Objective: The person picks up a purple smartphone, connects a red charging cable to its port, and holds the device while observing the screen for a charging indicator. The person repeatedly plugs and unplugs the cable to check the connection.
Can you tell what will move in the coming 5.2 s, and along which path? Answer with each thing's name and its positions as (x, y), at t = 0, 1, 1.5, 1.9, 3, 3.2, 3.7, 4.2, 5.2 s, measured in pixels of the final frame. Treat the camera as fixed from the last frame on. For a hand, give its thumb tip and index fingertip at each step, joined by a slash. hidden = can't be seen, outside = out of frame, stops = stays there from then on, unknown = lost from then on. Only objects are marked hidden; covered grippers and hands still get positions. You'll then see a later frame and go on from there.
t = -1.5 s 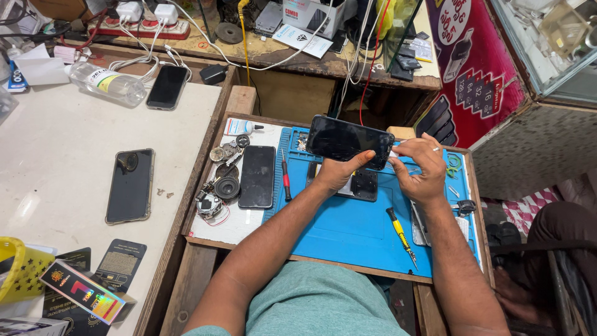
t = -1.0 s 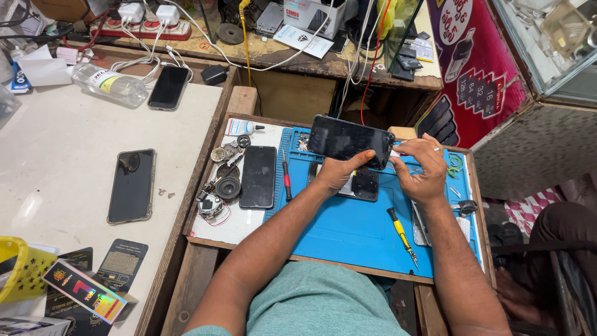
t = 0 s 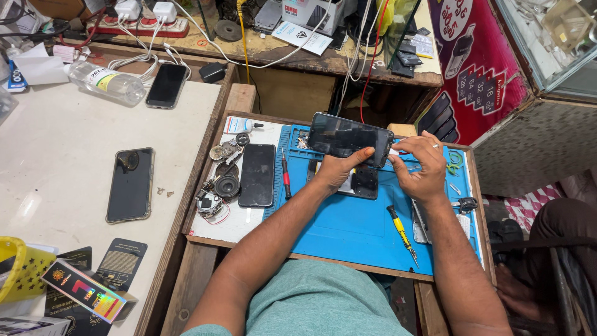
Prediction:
red charging cable: (395, 151) (395, 152) (395, 151) (398, 150) (392, 145) (393, 145) (400, 141) stops
left hand: (371, 151)/(370, 146) (371, 153)/(370, 149) (371, 155)/(369, 150) (375, 164)/(372, 156) (369, 150)/(366, 144) (372, 153)/(370, 147) (381, 161)/(377, 157) stops
right hand: (388, 156)/(394, 149) (389, 157)/(394, 149) (388, 157)/(395, 149) (391, 156)/(397, 148) (392, 153)/(392, 141) (397, 151)/(393, 140) (405, 144)/(399, 137) (405, 143)/(410, 134) (397, 150)/(401, 130)

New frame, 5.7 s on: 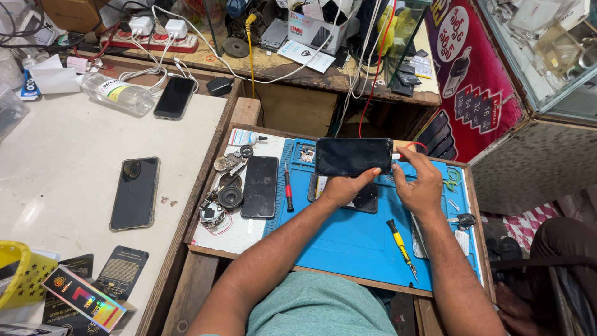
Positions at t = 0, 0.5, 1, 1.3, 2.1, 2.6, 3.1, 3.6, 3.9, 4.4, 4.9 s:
left hand: (377, 172)/(377, 167) (368, 164)/(368, 160) stops
right hand: (395, 165)/(398, 147) (391, 166)/(393, 155) stops

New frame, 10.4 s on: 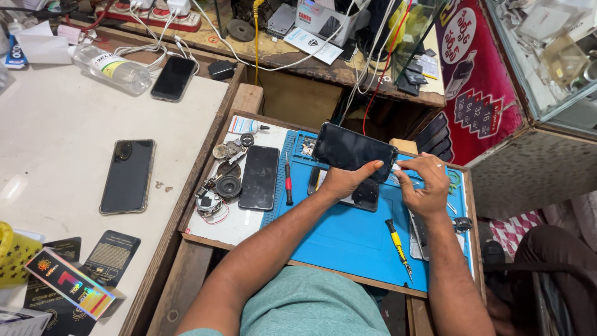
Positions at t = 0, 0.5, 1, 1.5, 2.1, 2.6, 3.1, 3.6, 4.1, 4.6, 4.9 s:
left hand: (379, 165)/(377, 158) (375, 163)/(373, 160) (375, 163)/(373, 159) (377, 167)/(375, 160) (378, 169)/(377, 162) (376, 166)/(373, 159) (367, 161)/(364, 151) (368, 162)/(365, 154) (370, 163)/(366, 154) (370, 165)/(367, 160) (371, 164)/(368, 160)

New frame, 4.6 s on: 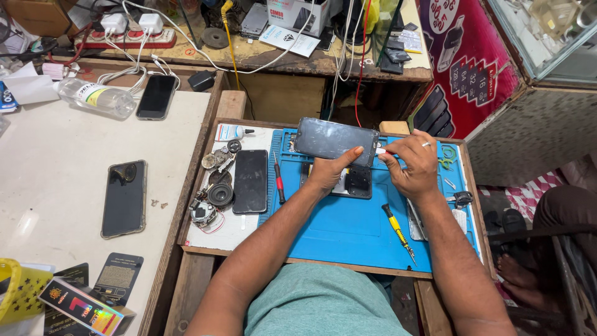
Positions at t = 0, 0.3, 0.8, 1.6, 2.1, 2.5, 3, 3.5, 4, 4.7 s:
left hand: (360, 151)/(357, 146) (360, 150)/(358, 146) (356, 145)/(357, 142) (363, 154)/(362, 147) (367, 159)/(369, 151) (365, 159)/(367, 153) (363, 154)/(366, 146) (360, 151)/(363, 146) (358, 149)/(359, 142) (357, 150)/(360, 142)
right hand: (377, 155)/(384, 151) (378, 154)/(384, 150) (382, 149)/(388, 144) (383, 149)/(387, 149) (387, 145)/(390, 145) (386, 149)/(390, 151) (386, 147)/(390, 143) (386, 146)/(388, 144) (392, 142)/(406, 136) (383, 143)/(390, 140)

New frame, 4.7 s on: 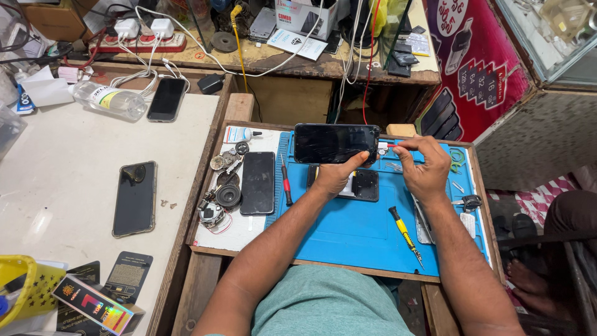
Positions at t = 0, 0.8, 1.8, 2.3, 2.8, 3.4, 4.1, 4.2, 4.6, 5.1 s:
right hand: (393, 148)/(400, 145) (413, 142)/(416, 131) (435, 139)/(435, 133) (426, 146)/(432, 125) (409, 147)/(413, 126) (401, 150)/(404, 120) (392, 154)/(395, 150) stops

